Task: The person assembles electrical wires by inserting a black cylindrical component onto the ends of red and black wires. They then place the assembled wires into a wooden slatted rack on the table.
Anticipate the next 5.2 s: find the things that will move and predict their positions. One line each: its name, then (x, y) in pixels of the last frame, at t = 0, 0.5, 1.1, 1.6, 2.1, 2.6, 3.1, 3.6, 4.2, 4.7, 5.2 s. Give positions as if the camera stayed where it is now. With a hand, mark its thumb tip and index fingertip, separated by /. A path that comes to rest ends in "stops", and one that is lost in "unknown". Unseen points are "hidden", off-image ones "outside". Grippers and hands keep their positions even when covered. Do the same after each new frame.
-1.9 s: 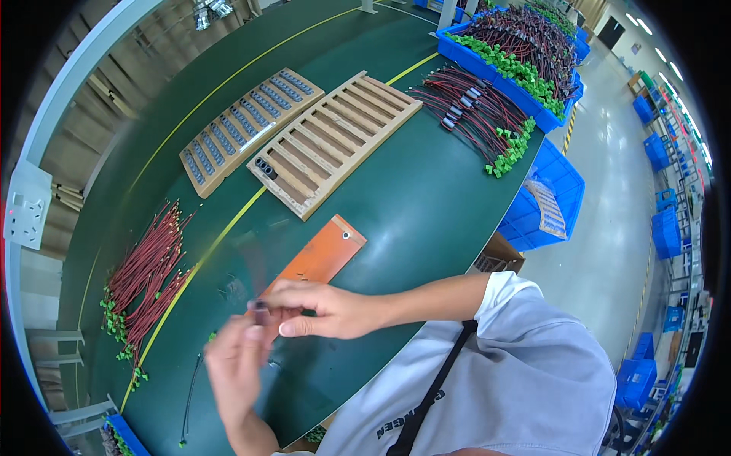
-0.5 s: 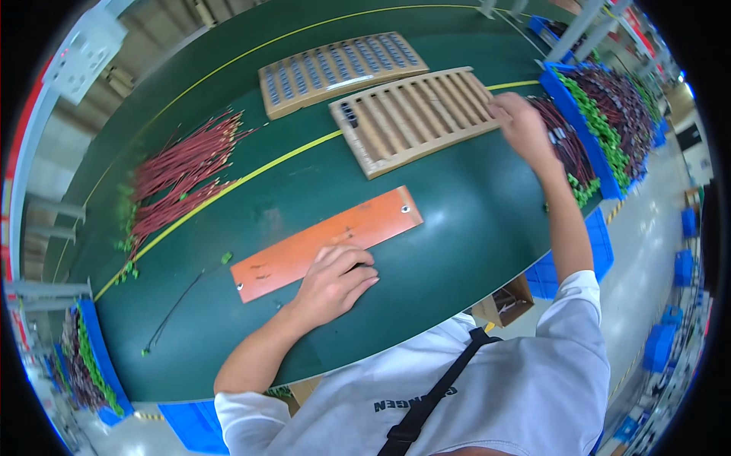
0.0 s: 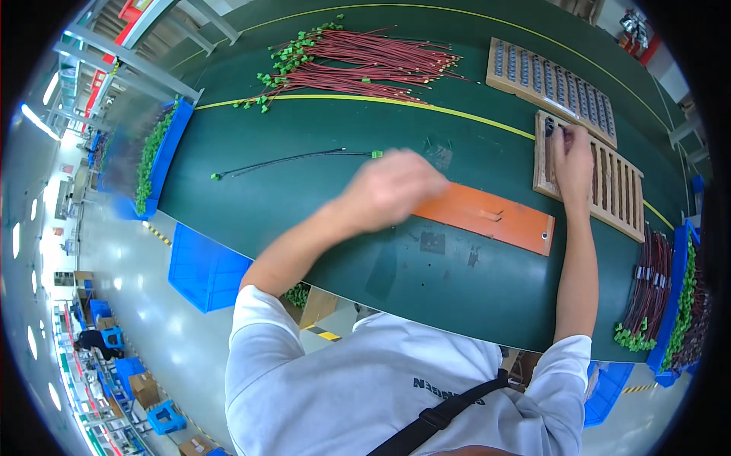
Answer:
red wire with green connector: hidden hidden hidden hidden hidden (351, 79) (334, 20) (324, 152) (309, 171) (278, 158) (277, 152)
left hand: (420, 188)/(433, 183) (307, 119)/(319, 110) (328, 52)/(331, 50) (339, 56)/(348, 41) (350, 65)/(355, 47) (355, 84)/(354, 71) (304, 6)/(317, 6) (248, 166)/(249, 158) (342, 163)/(352, 154) (281, 158)/(286, 150) (300, 148)/(302, 140)

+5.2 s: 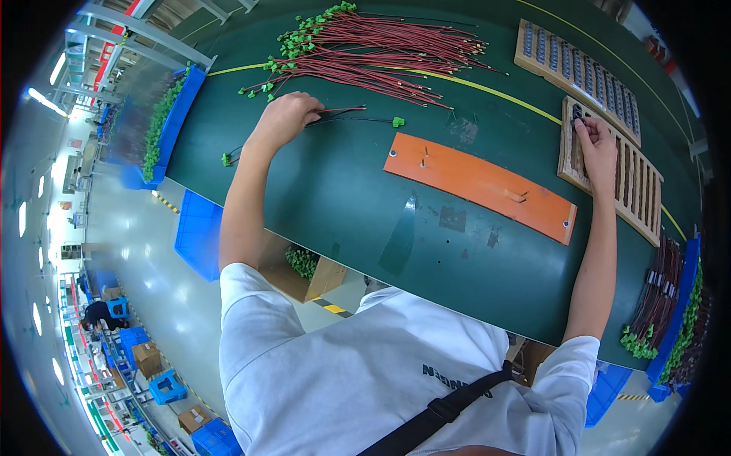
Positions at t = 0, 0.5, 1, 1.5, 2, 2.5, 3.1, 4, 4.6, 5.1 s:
red wire with green connector: (291, 117) (273, 100) (341, 97) (454, 182) (452, 168) (456, 167) (484, 179) (529, 201) (503, 173) (491, 186)
black wire with green connector: (291, 116) (274, 99) (352, 95) (485, 185) (479, 161) (483, 160) (489, 167) (512, 179) (496, 149) (503, 152)
black cylindrical ferrite core: (578, 119) (578, 119) (594, 129) (540, 183) (561, 181) (551, 181) (540, 193) (472, 185) (471, 168) (463, 169)
left hand: (316, 114)/(317, 107) (294, 98)/(298, 90) (368, 102)/(368, 95) (497, 203)/(500, 196) (489, 176)/(496, 174) (490, 173)/(497, 171) (491, 183)/(498, 165) (434, 185)/(446, 167) (403, 152)/(409, 139) (407, 146)/(411, 126)
right hand: (578, 121)/(582, 119) (577, 121)/(582, 120) (594, 128)/(593, 123) (551, 187)/(547, 171) (566, 186)/(564, 172) (555, 187)/(555, 172) (561, 195)/(546, 175) (479, 182)/(462, 170) (477, 161)/(461, 151) (465, 167)/(459, 149)

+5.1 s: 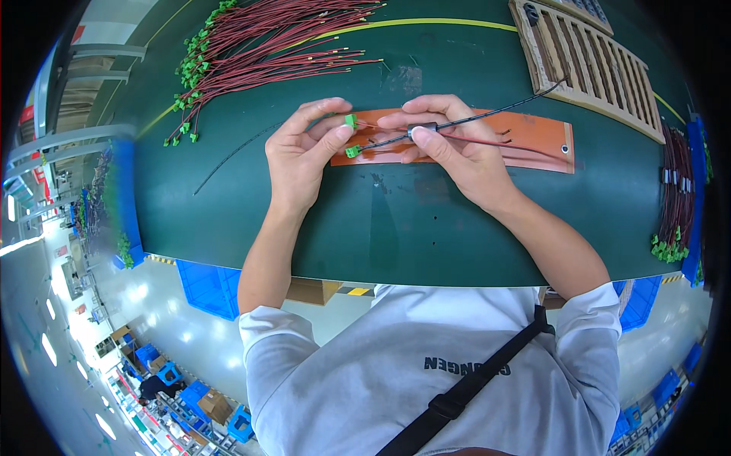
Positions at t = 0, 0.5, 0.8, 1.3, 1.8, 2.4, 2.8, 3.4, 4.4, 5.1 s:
red wire with green connector: (463, 138) (514, 141) (491, 133) (495, 136) (491, 136) (464, 124) (348, 105) (382, 56) (382, 75) (433, 122)
black wire with green connector: (463, 121) (466, 116) (463, 112) (465, 114) (467, 118) (496, 101) (353, 108) (386, 55) (375, 75) (436, 120)
black cylindrical ferrite core: (421, 130) (423, 125) (421, 124) (424, 125) (420, 126) (409, 136) (402, 142) (420, 125) (414, 123) (412, 130)
left hand: (346, 128)/(340, 103) (352, 129)/(344, 97) (352, 127)/(353, 110) (356, 143)/(356, 130) (357, 143)/(359, 133) (396, 153)/(436, 130) (270, 99)/(275, 69) (371, 131)/(367, 121) (386, 144)/(379, 141) (433, 135)/(433, 103)
right hand: (421, 130)/(406, 109) (421, 123)/(406, 115) (419, 119)/(407, 115) (421, 119)/(406, 117) (418, 126)/(404, 122) (396, 144)/(400, 132) (400, 135)/(401, 142) (411, 98)/(415, 121) (408, 100)/(408, 111) (505, 93)/(496, 84)

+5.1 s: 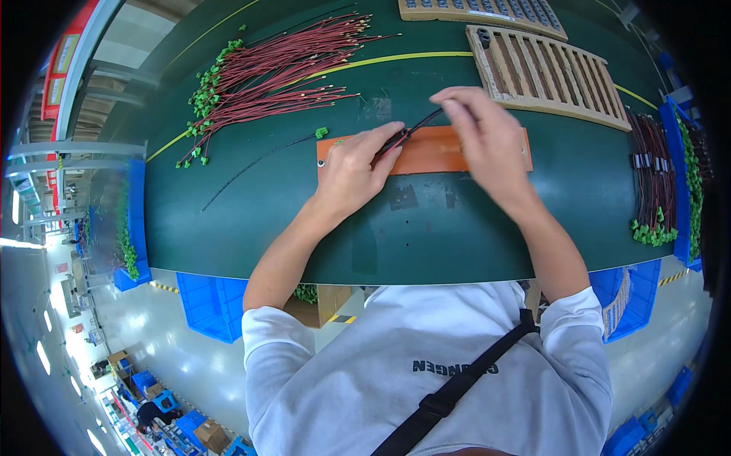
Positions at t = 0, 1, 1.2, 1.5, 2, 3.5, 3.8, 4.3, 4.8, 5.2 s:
red wire with green connector: (397, 139) (428, 139) (426, 140) (427, 140) (421, 148) (437, 148) (444, 147) (446, 148) (458, 147) (474, 145)
black wire with green connector: (400, 137) (428, 141) (426, 142) (426, 142) (421, 149) (437, 149) (444, 149) (445, 150) (458, 148) (474, 146)
black cylindrical ferrite core: (383, 148) (411, 140) (409, 141) (410, 141) (406, 149) (429, 147) (445, 148) (448, 149) hidden hidden
left hand: (400, 152)/(399, 124) (440, 140)/(443, 147) (438, 140)/(441, 148) (437, 138)/(441, 143) (393, 153)/(395, 149) (423, 153)/(419, 137) (441, 154)/(436, 138) (443, 154)/(439, 140) (468, 145)/(474, 131) (489, 148)/(484, 156)
right hand: (451, 106)/(445, 100) (471, 131)/(470, 139) (471, 130)/(470, 140) (474, 130)/(472, 136) (478, 145)/(487, 149) (491, 146)/(503, 152) (498, 147)/(511, 152) (488, 152)/(498, 154) (509, 148)/(518, 157) (506, 147)/(516, 157)

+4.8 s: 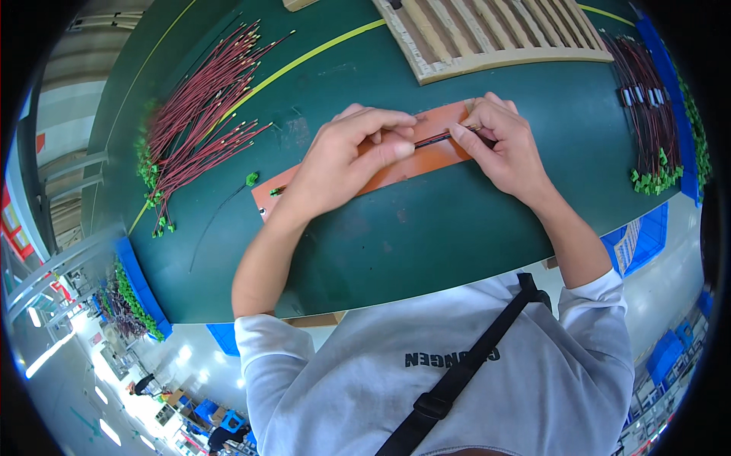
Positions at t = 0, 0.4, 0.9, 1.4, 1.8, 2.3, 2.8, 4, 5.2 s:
red wire with green connector: (394, 149) (413, 140) (407, 131) (393, 141) (382, 149) (380, 157) (389, 171) (658, 105) hidden
black wire with green connector: (394, 150) (413, 141) (407, 133) (393, 142) (382, 150) (380, 160) (388, 173) (658, 106) hidden
black cylindrical ferrite core: hidden hidden hidden hidden (377, 151) (375, 160) (381, 173) (657, 100) hidden
black wire with green connector: (211, 218) (211, 218) (211, 218) (211, 218) (211, 218) (211, 218) (211, 218) (211, 218) (183, 217)
left hand: (404, 145)/(409, 123) (434, 136)/(431, 145) (442, 124)/(440, 140) (439, 133)/(430, 145) (385, 154)/(386, 134) (375, 171)/(383, 136) (383, 184)/(387, 164) (409, 202)/(414, 194) (177, 208)/(163, 200)
right hand: (458, 130)/(472, 137) (453, 130)/(470, 138) (451, 109)/(473, 127) (444, 114)/(469, 127) (448, 104)/(473, 124) (450, 120)/(469, 127) (447, 126)/(470, 136) (659, 110)/(660, 115) outside

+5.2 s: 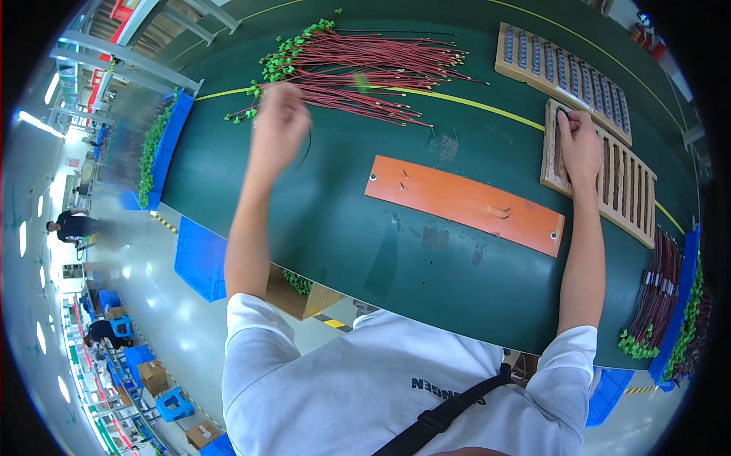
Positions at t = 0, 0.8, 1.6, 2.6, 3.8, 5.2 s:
black wire with green connector: (306, 123) (335, 129) (318, 78) (206, 54) (454, 230) (442, 217)
red wire with green connector: hidden hidden (318, 76) (173, 26) (454, 230) (440, 218)
black cylindrical ferrite core: (564, 117) (564, 117) (564, 117) (564, 117) (561, 197) (553, 194)
left hand: (299, 113)/(296, 95) (355, 137)/(363, 126) (314, 77)/(312, 73) (205, 31)/(211, 25) (454, 232)/(461, 227) (453, 210)/(453, 220)
right hand: (561, 112)/(570, 117) (559, 112)/(568, 117) (558, 113)/(567, 117) (559, 113)/(568, 116) (577, 201)/(562, 188) (564, 201)/(559, 185)

